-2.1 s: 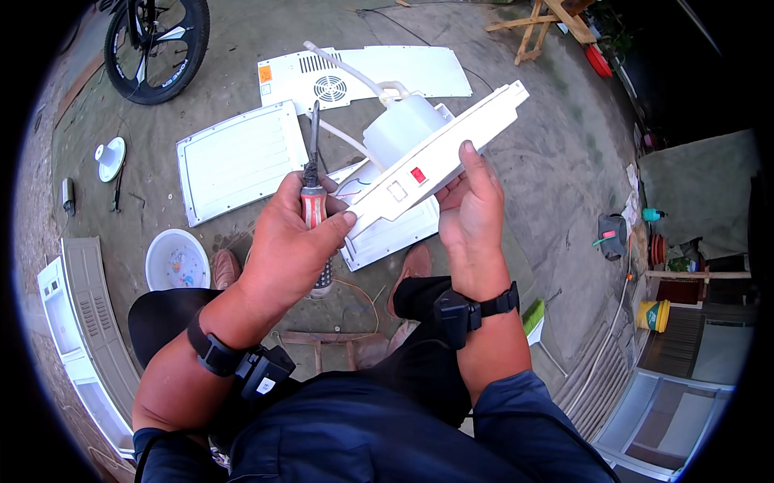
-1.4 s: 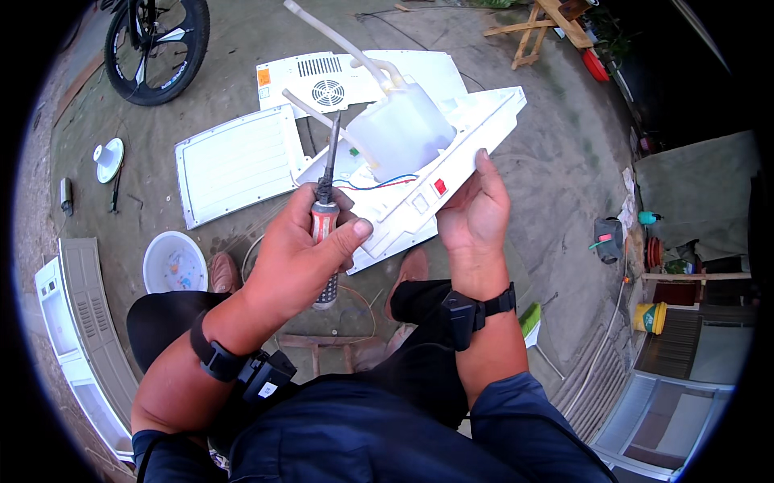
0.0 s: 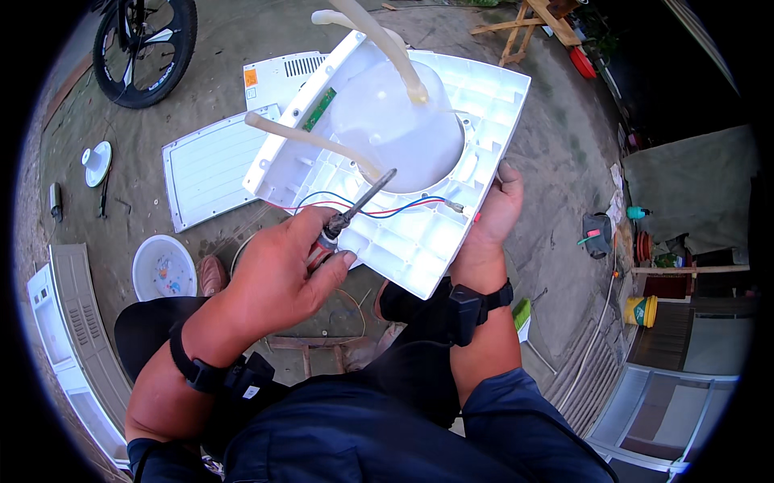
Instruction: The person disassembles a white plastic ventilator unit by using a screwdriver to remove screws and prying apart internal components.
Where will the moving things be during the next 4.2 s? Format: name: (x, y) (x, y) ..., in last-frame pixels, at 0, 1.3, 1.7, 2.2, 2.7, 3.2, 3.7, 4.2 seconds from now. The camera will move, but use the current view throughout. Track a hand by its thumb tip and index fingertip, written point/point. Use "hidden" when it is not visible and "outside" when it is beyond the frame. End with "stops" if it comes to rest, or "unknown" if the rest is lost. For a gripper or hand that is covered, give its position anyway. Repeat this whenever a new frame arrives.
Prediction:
white plastic housing with tank and tubes: (397, 157) (420, 150) (395, 158) (440, 139) (463, 136) (441, 142) (431, 141) (429, 141)
screwdriver with stars-and-stripes handle: (329, 234) (287, 235) (275, 204) (299, 260) (285, 220) (355, 205) (361, 203) (363, 206)
left hand: (342, 260)/(331, 219) (304, 266)/(296, 248) (301, 195)/(299, 182) (323, 285)/(321, 264) (274, 256)/(275, 214) (322, 232)/(311, 192) (333, 231)/(326, 196) (333, 235)/(328, 206)
right hand: (500, 162)/(469, 131) (498, 160)/(469, 132) (432, 158)/(422, 127) (493, 146)/(481, 123) (508, 153)/(503, 128) (483, 159)/(478, 125) (478, 160)/(467, 124) (476, 159)/(466, 125)

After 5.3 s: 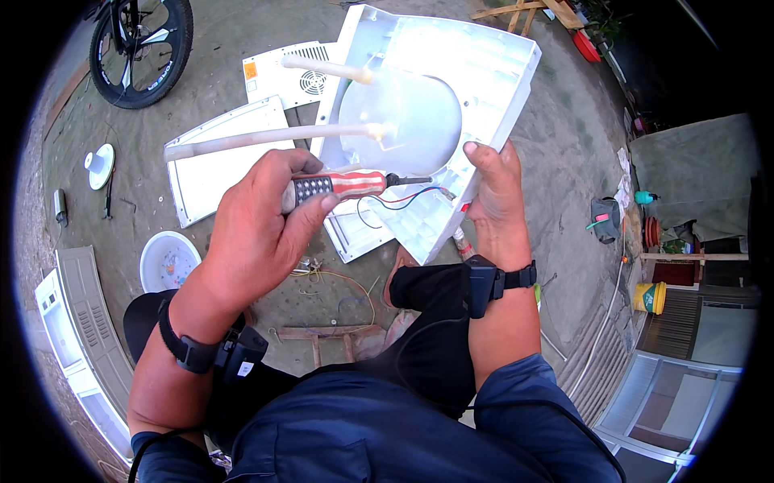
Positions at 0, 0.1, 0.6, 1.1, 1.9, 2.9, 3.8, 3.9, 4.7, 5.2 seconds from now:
white plastic housing with tank and tubes: (427, 127) (424, 127) (421, 128) (420, 130) (414, 128) (416, 131) (400, 133) (400, 132) (427, 128) (434, 124)
screwdriver with stars-and-stripes handle: (358, 184) (356, 185) (352, 186) (349, 185) (344, 186) (350, 203) (347, 225) (348, 230) (311, 258) (130, 268)
left hand: (322, 208)/(309, 170) (321, 204)/(306, 167) (323, 199)/(304, 160) (312, 197)/(293, 165) (311, 191)/(293, 162) (321, 221)/(301, 194) (334, 231)/(329, 214) (339, 232)/(334, 220) (301, 282)/(316, 251) (143, 269)/(136, 261)
right hand: (469, 143)/(459, 107) (467, 144)/(457, 108) (462, 143)/(454, 107) (460, 145)/(451, 107) (456, 143)/(449, 105) (454, 142)/(449, 104) (438, 150)/(438, 109) (439, 150)/(438, 109) (464, 141)/(463, 110) (480, 132)/(474, 107)

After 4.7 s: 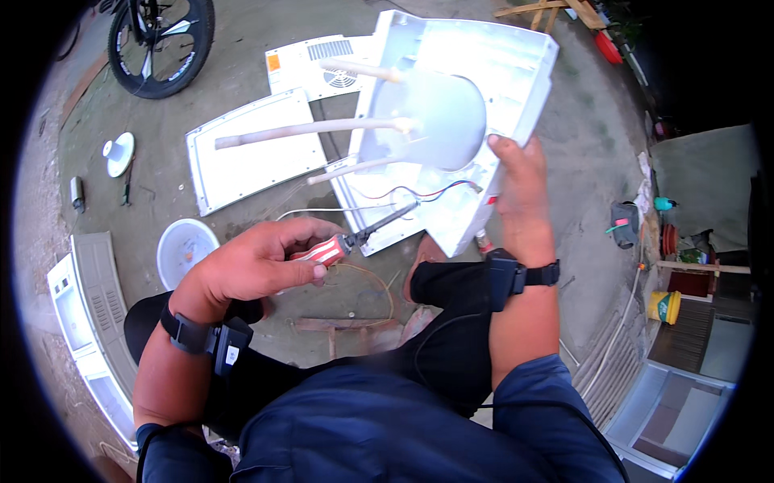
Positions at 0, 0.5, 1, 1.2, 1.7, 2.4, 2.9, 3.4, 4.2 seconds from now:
white plastic housing with tank and tubes: (451, 123) (458, 120) (451, 121) (453, 126) (437, 131) (407, 147) (407, 147) (407, 148) (412, 141)
screwdriver with stars-and-stripes handle: (333, 249) (147, 253) (297, 215) (337, 207) (370, 196) (348, 157) (350, 157) (349, 148) (353, 167)
left hand: (321, 272)/(337, 242) (160, 255)/(154, 247) (278, 250)/(283, 205) (309, 239)/(324, 201) (325, 229)/(338, 183) (319, 195)/(331, 156) (318, 191)/(332, 156) (312, 179)/(334, 154) (335, 182)/(322, 149)
right hand: (488, 137)/(487, 107) (504, 128)/(498, 104) (499, 133)/(491, 109) (501, 136)/(487, 110) (472, 150)/(468, 112) (446, 172)/(442, 123) (445, 171)/(439, 123) (445, 171)/(439, 125) (457, 172)/(457, 131)

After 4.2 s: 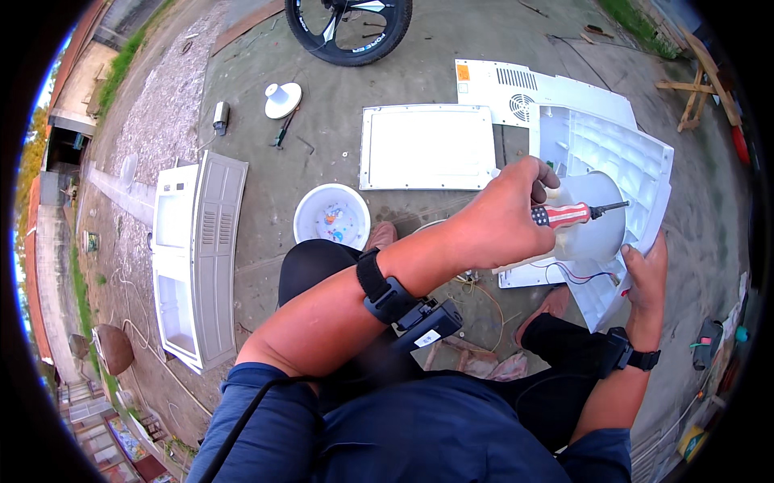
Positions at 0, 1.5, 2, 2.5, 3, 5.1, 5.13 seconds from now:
white plastic housing with tank and tubes: (600, 205) (599, 206) (596, 210) (591, 209) (586, 217) (553, 239) (553, 241)
screwdriver with stars-and-stripes handle: (568, 215) (565, 198) (558, 200) (550, 207) (541, 220) (550, 226) (550, 227)
left hand: (553, 221)/(545, 187) (544, 193)/(533, 184) (539, 201)/(521, 180) (538, 210)/(525, 183) (539, 235)/(530, 203) (548, 223)/(549, 221) (549, 223)/(549, 222)
right hand: (628, 247)/(633, 209) (623, 242)/(628, 206) (616, 243)/(625, 201) (612, 244)/(622, 204) (606, 248)/(614, 207) (561, 266)/(573, 213) (561, 266)/(573, 214)

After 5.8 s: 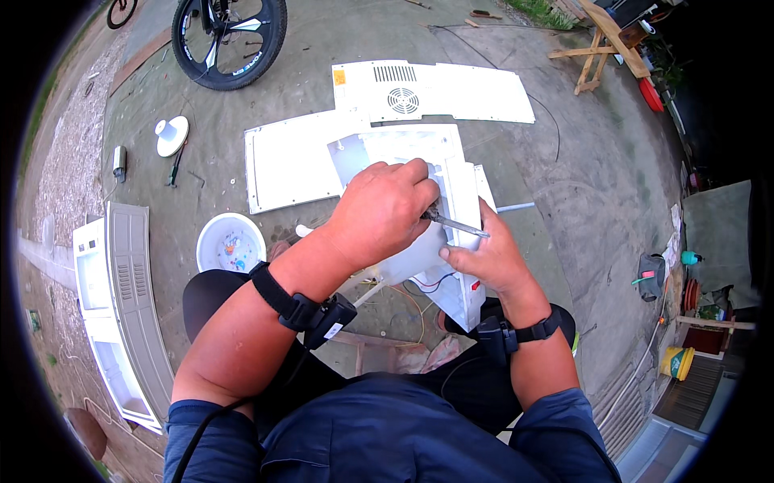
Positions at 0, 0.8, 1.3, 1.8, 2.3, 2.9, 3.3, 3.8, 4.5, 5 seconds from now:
white plastic housing with tank and tubes: (431, 225) (434, 216) (492, 189) (471, 165) (453, 165) (442, 135) (450, 167) (481, 154) (510, 159) (499, 166)
screwdriver with stars-and-stripes handle: (418, 211) (389, 187) (220, 171) (303, 185) (364, 208) (352, 177) (354, 161) (276, 152) (301, 136) (423, 179)
left hand: (418, 216)/(420, 200) (399, 195)/(395, 180) (225, 183)/(221, 173) (344, 167)/(326, 176) (393, 165)/(394, 181) (362, 123)/(368, 133) (389, 157)/(386, 149) (281, 89)/(287, 105) (324, 156)/(319, 141) (392, 207)/(402, 175)
right hand: (446, 249)/(448, 197) (456, 234)/(463, 192) (519, 201)/(523, 171) (486, 205)/(509, 168) (458, 221)/(494, 162) (442, 232)/(492, 165) (510, 182)/(472, 161) (523, 187)/(504, 158) (539, 188)/(534, 154) (523, 198)/(522, 162)

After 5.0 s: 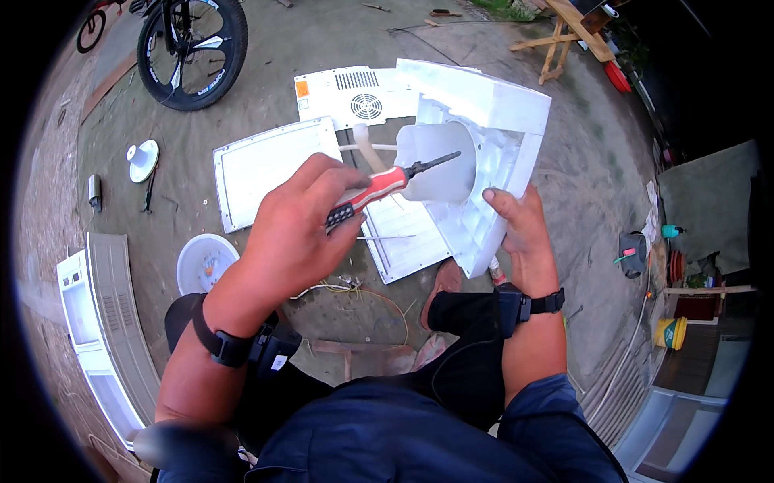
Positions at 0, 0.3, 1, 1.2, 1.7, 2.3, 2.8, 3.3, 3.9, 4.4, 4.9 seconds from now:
white plastic housing with tank and tubes: (461, 163) (442, 169) (445, 170) (446, 170) (444, 173) (449, 172) (441, 173) stops
screwdriver with stars-and-stripes handle: (382, 185) (384, 175) (386, 176) (386, 176) (379, 166) (382, 173) (377, 171) (376, 167) (378, 167) (376, 171) (378, 187)
left hand: (355, 216)/(360, 183) (354, 205)/(366, 174) (354, 204)/(367, 175) (354, 205)/(367, 175) (343, 190)/(363, 166) (357, 193)/(343, 161) (352, 177)/(335, 161) (350, 166)/(332, 148) (352, 176)/(332, 157) (350, 170)/(330, 149) (351, 175)/(346, 179)
right hand: (486, 192)/(484, 157) (467, 209)/(466, 168) (472, 205)/(468, 165) (473, 207)/(468, 165) (475, 214)/(464, 172) (478, 209)/(469, 169) (467, 209)/(461, 172) (469, 203)/(461, 167) (470, 202)/(463, 166) (469, 203)/(462, 167) (463, 205)/(459, 167)

